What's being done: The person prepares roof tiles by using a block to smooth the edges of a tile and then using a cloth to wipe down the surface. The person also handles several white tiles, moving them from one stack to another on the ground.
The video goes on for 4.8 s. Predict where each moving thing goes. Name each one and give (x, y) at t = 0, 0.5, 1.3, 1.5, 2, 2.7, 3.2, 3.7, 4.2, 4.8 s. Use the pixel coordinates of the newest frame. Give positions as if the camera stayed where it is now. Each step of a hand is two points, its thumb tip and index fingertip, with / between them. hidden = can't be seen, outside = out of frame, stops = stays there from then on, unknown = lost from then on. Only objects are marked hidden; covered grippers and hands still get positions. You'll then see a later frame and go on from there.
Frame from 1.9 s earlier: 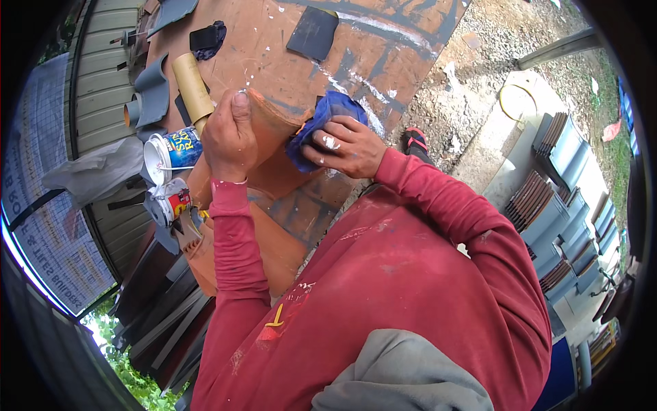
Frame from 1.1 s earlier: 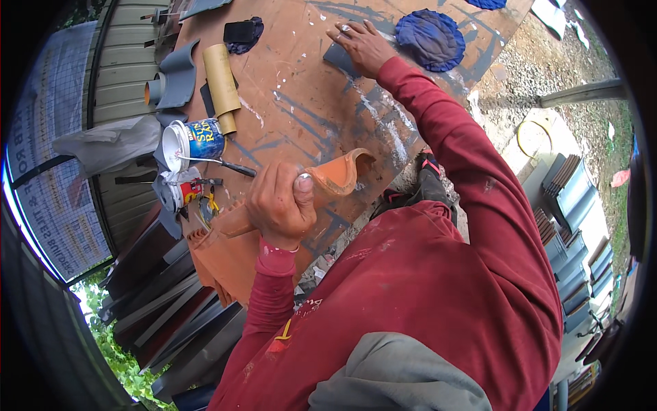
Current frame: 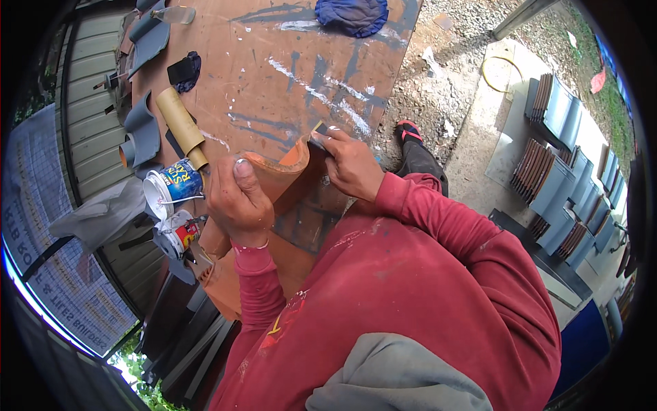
curved terracotta roof tile: (275, 183) (275, 185) (276, 178) (275, 176) (270, 174) (274, 177) (268, 178) (257, 187) (261, 198) (258, 199)
folded dark sandpaper: (319, 137) (312, 145) (315, 139) (314, 137) (313, 139) (313, 145) (297, 141) (318, 13) (349, 31) (349, 31)
left hand: (240, 158)/(246, 160) (247, 160)/(246, 163) (243, 151)/(243, 156) (242, 151)/(243, 155) (240, 148)/(241, 153) (242, 149)/(243, 156) (238, 148)/(241, 156) (247, 147)/(243, 155) (274, 157)/(256, 166) (235, 234)/(219, 242)
right hand: (328, 158)/(313, 131) (331, 159)/(319, 127) (322, 149)/(308, 134) (323, 145)/(309, 132) (326, 145)/(310, 134) (318, 158)/(299, 144) (317, 174)/(282, 157) (299, 103)/(274, 49) (354, 136)/(330, 118) (268, 213)/(239, 190)

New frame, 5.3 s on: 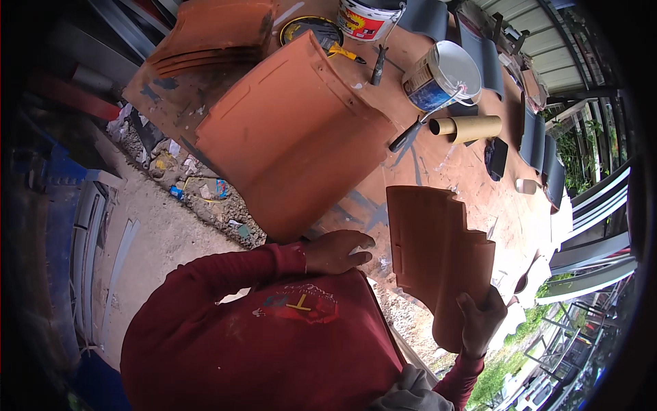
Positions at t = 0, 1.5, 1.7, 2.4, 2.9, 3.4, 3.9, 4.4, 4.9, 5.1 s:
curved terracotta roof tile: (439, 257) (299, 132) (295, 130) (304, 140) stops
left hand: (370, 259)/(370, 240) (261, 62)/(231, 75) (252, 61)/(220, 68) (248, 66)/(239, 57) (251, 56)/(238, 50) (253, 37)/(241, 27) (251, 35)/(250, 22) (250, 31)/(249, 23) (242, 33)/(247, 23) (251, 40)/(255, 27)
right hand: (461, 297)/(472, 291) (346, 178)/(342, 202) (339, 178)/(336, 202) outside outside outside outside outside outside outside

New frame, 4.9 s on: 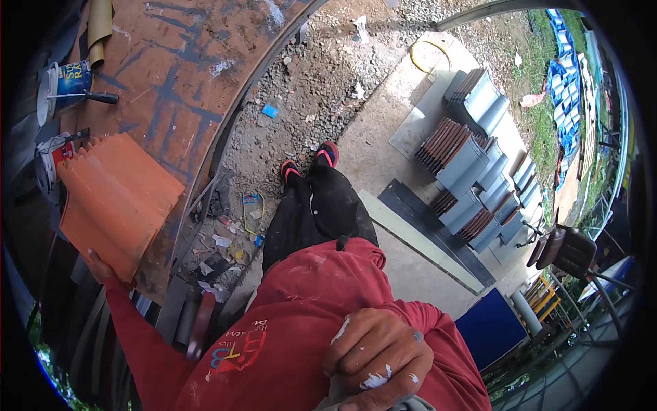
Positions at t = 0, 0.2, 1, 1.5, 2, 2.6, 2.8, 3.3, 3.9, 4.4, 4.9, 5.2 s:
terracotta roof tile with dark-stained edge: (93, 258) (93, 258) (93, 258) (93, 258) (93, 258) (115, 230) (116, 229) (108, 251) (85, 313) (96, 210) outside outside
left hand: (89, 249)/(86, 244) (88, 244)/(85, 240) (96, 232)/(99, 241) (97, 235)/(100, 243) (97, 257)/(106, 247) (101, 273)/(107, 269) (98, 266)/(106, 264) (99, 276)/(105, 271) (100, 369)/(96, 362) unknown
right hand: outside/(349, 408) outside/(328, 409) unknown

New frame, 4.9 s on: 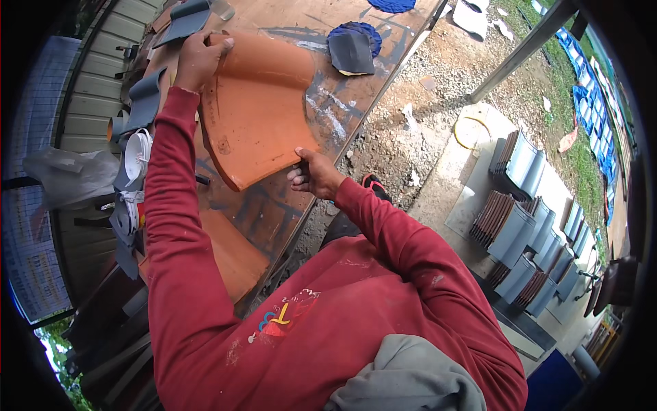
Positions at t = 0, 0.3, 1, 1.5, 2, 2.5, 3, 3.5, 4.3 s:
terracotta roof tile with dark-stained edge: (259, 108) (261, 98) (251, 100) (252, 118) (267, 156) (286, 162) stops
folded dark sandpaper: (351, 53) (351, 53) (346, 51) (327, 63) (355, 59) (317, 80) (317, 105) (324, 103) (308, 98)
left hand: (220, 42)/(216, 43) (230, 36)/(238, 42) (204, 70)/(212, 83) (195, 92)/(197, 105) (213, 158)/(216, 165) (238, 184)/(247, 192) (252, 157)/(231, 156) (274, 144)/(249, 136) (276, 142)/(250, 133)
right hand: (295, 151)/(289, 171) (307, 137)/(306, 165) (343, 60)/(353, 33) (338, 46)/(315, 52) (344, 64)/(355, 41) (327, 84)/(315, 80) (323, 121)/(314, 115) (330, 120)/(314, 113) (320, 120)/(302, 109)

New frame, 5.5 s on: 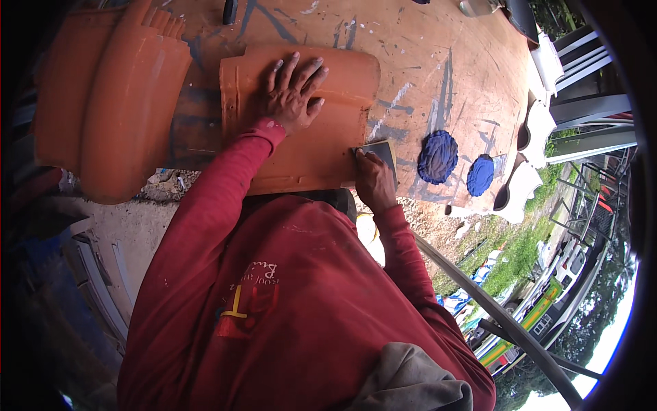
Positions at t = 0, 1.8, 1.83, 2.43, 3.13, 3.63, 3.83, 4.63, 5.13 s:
dark blue round cloth: (437, 156) (437, 156) (437, 156) (430, 109) (375, 161) (334, 151) (298, 138) (232, 107) (264, 144)
folded dark sandpaper: (378, 159) (477, 143) (475, 141) (414, 94) stops
left hand: (318, 99)/(326, 68) (319, 100)/(327, 66) (319, 99)/(328, 66) (314, 102)/(321, 69) (318, 101)/(324, 68) (298, 69)/(308, 43) (299, 68)/(311, 39) (301, 70)/(316, 40) (303, 63)/(320, 35)
right hand: (361, 159)/(358, 146) (447, 139)/(460, 126) (455, 137)/(471, 126) (427, 118)/(435, 108) (385, 158)/(376, 146) (339, 175)/(328, 158) (288, 157)/(283, 139) (230, 116)/(232, 104) (275, 160)/(272, 145)

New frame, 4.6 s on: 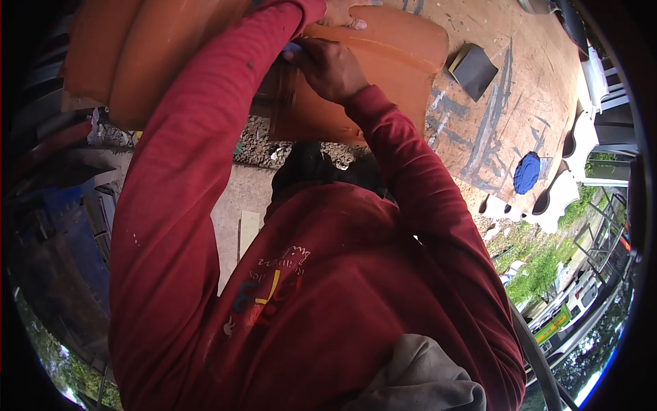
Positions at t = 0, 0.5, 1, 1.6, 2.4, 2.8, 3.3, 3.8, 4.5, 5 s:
terracotta roof tile with dark-stained edge: (359, 77) (359, 77) (359, 77) (359, 77) (359, 77) (363, 74) (359, 68) (347, 67) (367, 53) (434, 92)
dark blue round cloth: (294, 48) (330, 87) (428, 134) (436, 131) (425, 83) (472, 92) (299, 59) outside outside (572, 179)
left hand: (364, 28)/(380, 3) (366, 23)/outside (340, 21)/outside (332, 20)/outside (353, 18)/outside (302, 26)/(301, 5) (253, 140)/(263, 142) (295, 121)/(310, 121) (294, 98)/(299, 85) (395, 132)/(408, 97)
right hand: (290, 57)/(292, 48) (336, 105)/(334, 92) (418, 151)/(415, 138) (431, 147)/(431, 143) (404, 97)/(410, 79) (466, 94)/(459, 98) (287, 84)/(283, 64) outside/(351, 1) (378, 4)/outside (545, 135)/(575, 150)

